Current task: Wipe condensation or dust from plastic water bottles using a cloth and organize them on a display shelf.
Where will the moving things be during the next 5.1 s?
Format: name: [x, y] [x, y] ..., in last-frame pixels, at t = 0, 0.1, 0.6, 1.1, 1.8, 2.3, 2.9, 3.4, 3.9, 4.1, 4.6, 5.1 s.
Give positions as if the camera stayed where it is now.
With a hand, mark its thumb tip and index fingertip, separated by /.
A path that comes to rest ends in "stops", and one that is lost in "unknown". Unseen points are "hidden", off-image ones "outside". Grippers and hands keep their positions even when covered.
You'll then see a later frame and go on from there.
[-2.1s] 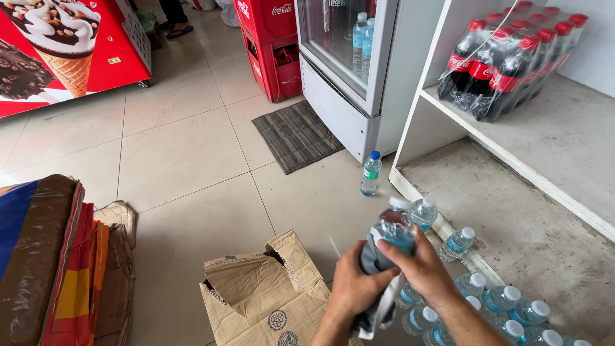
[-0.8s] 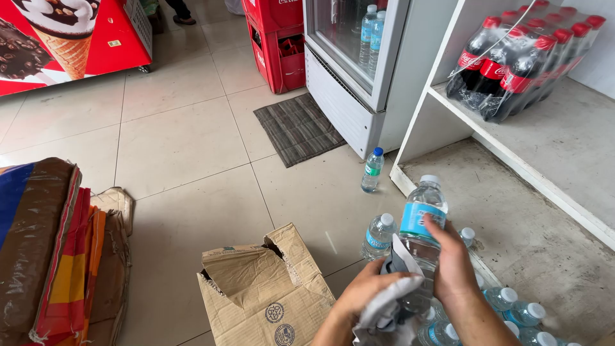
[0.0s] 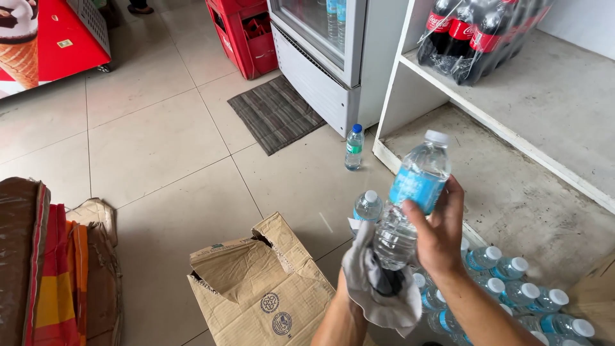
clear water bottle with blue label: [411, 202] [402, 205] [385, 213] [370, 228] [380, 212] [367, 232] [377, 238] [372, 243] [428, 230] [428, 228] [404, 221] [380, 236]
gray cleaning cloth: [380, 286] [371, 279] [347, 267] [345, 264] [342, 262] [333, 264] [336, 257] [343, 264] [349, 267] [350, 271] [348, 258] [367, 272]
left hand: [390, 238]/[397, 236] [385, 236]/[392, 235] [365, 230]/[374, 227] [366, 227]/[374, 226] [356, 226]/[365, 225] [354, 225]/[364, 224] [358, 225]/[368, 227] [357, 222]/[367, 224] [352, 224]/[362, 226] [356, 226]/[365, 228] [348, 222]/[358, 228] [391, 254]/[381, 230]
right hand: [399, 205]/[433, 174] [387, 218]/[430, 171] [367, 251]/[387, 198] [352, 252]/[378, 211] [356, 251]/[367, 219] [349, 261]/[348, 230] [363, 263]/[389, 205] [355, 272]/[373, 212] [433, 236]/[403, 202] [433, 230]/[406, 198] [386, 239]/[386, 198] [391, 219]/[367, 208]

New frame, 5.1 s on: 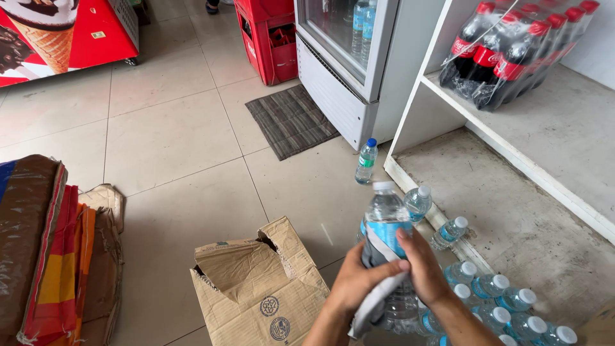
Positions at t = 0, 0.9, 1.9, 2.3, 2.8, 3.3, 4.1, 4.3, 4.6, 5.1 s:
clear water bottle with blue label: [392, 252] [365, 237] [351, 227] [388, 273] [321, 233] [375, 228] [398, 265] [397, 267] [358, 217] [336, 227]
gray cleaning cloth: [377, 286] [363, 287] [357, 256] [405, 204] [369, 263] [398, 290] [444, 227] [430, 224] [382, 253] [374, 266]
left hand: [403, 271]/[393, 247] [368, 240]/[359, 226] [321, 221]/[360, 223] [362, 236]/[375, 227] [320, 229]/[317, 217] [411, 248]/[353, 195] [414, 266]/[406, 234] [407, 251]/[406, 251] [365, 215]/[353, 213] [307, 209]/[347, 219]
right hand: [405, 236]/[381, 223] [431, 216]/[383, 230] [351, 299]/[335, 264] [388, 224]/[409, 182] [369, 259]/[362, 232] [404, 235]/[391, 253] [427, 213]/[435, 195] [422, 209]/[423, 197] [361, 252]/[379, 209] [358, 277]/[361, 242]

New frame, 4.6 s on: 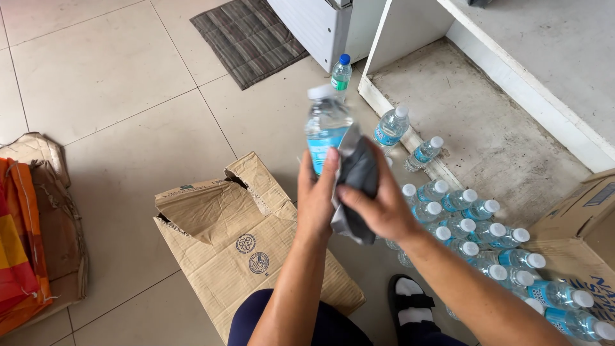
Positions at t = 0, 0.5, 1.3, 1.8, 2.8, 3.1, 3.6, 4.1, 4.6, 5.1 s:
clear water bottle with blue label: [329, 149] [305, 162] [380, 162] [348, 141] [381, 165] [382, 176] [307, 144] [314, 152] [366, 168] [363, 174]
gray cleaning cloth: [356, 187] [347, 202] [410, 161] [362, 165] [412, 168] [402, 162] [347, 209] [351, 206] [395, 160] [362, 156]
left hand: [336, 146]/[323, 145] [270, 143]/[317, 151] [377, 175]/[367, 148] [374, 175]/[327, 130] [381, 177]/[379, 159] [363, 174]/[374, 165] [294, 151]/[323, 146] [297, 152]/[330, 152] [379, 189]/[356, 167] [357, 177]/[354, 158]
right hand: [333, 189]/[352, 138] [330, 215]/[332, 178] [416, 128]/[412, 132] [332, 181]/[354, 140] [425, 136]/[414, 141] [396, 163]/[410, 106] [330, 222]/[332, 180] [340, 220]/[338, 185] [389, 150]/[406, 113] [354, 184]/[373, 118]

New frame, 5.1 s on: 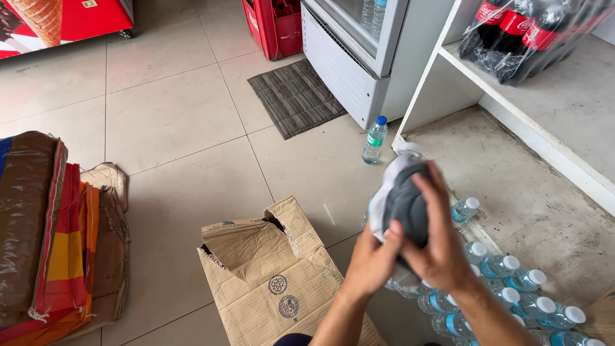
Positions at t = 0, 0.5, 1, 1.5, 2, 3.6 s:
clear water bottle with blue label: [402, 226] [351, 199] [348, 195] [425, 220] [371, 197] [358, 221]
gray cleaning cloth: [404, 210] [380, 244] [380, 244] [451, 231] [389, 241] [396, 211]
left hand: [397, 228]/[392, 211] [328, 198]/[367, 195] [330, 200]/[365, 198] [421, 244]/[406, 214] [355, 209]/[388, 212] [352, 196]/[354, 203]
right hand: [394, 234]/[415, 177] [382, 276]/[379, 225] [374, 279]/[381, 221] [444, 221]/[447, 195] [381, 272]/[387, 206] [367, 270]/[366, 234]

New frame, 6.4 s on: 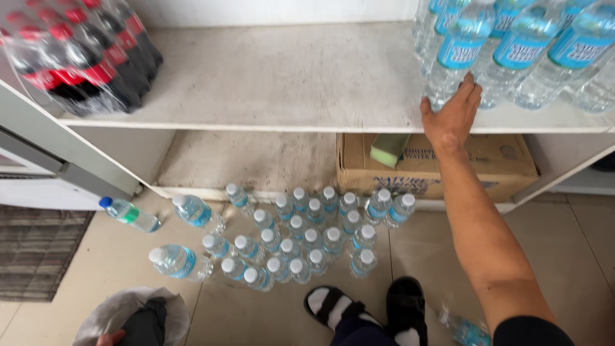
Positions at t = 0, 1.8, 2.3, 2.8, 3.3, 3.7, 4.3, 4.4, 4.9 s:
gray cleaning cloth: hidden [185, 315] [189, 304] [146, 303] outside outside outside outside outside
clear water bottle with blue label: [399, 210] hidden [161, 330] outside outside outside outside outside outside

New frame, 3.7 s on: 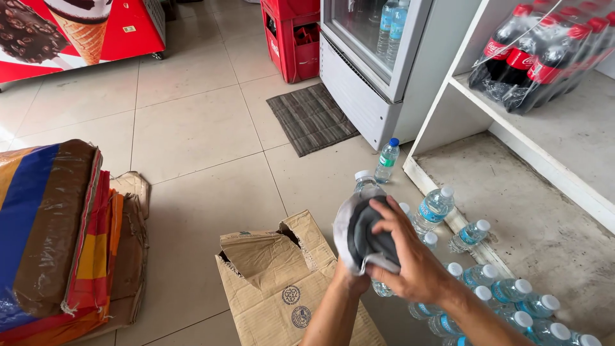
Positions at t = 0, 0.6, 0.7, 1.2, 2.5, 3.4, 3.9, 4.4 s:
gray cleaning cloth: [367, 234] [356, 250] [357, 251] [401, 204] [383, 209] [416, 190] [365, 230] [371, 235]
clear water bottle with blue label: [373, 235] [360, 215] [356, 211] [397, 248] [386, 228] [397, 228] [336, 195] [343, 194]
left hand: [359, 216]/[386, 214] [374, 226]/[392, 211] [375, 226]/[392, 212] [383, 232]/[391, 215] [361, 218]/[384, 217] [387, 224]/[389, 205] [332, 205]/[330, 195] [335, 205]/[345, 197]
right hand: [368, 270]/[375, 235] [352, 298]/[344, 242] [356, 298]/[347, 250] [388, 231]/[402, 184] [377, 239]/[382, 196] [401, 211]/[421, 176] [359, 256]/[360, 220] [369, 267]/[364, 217]

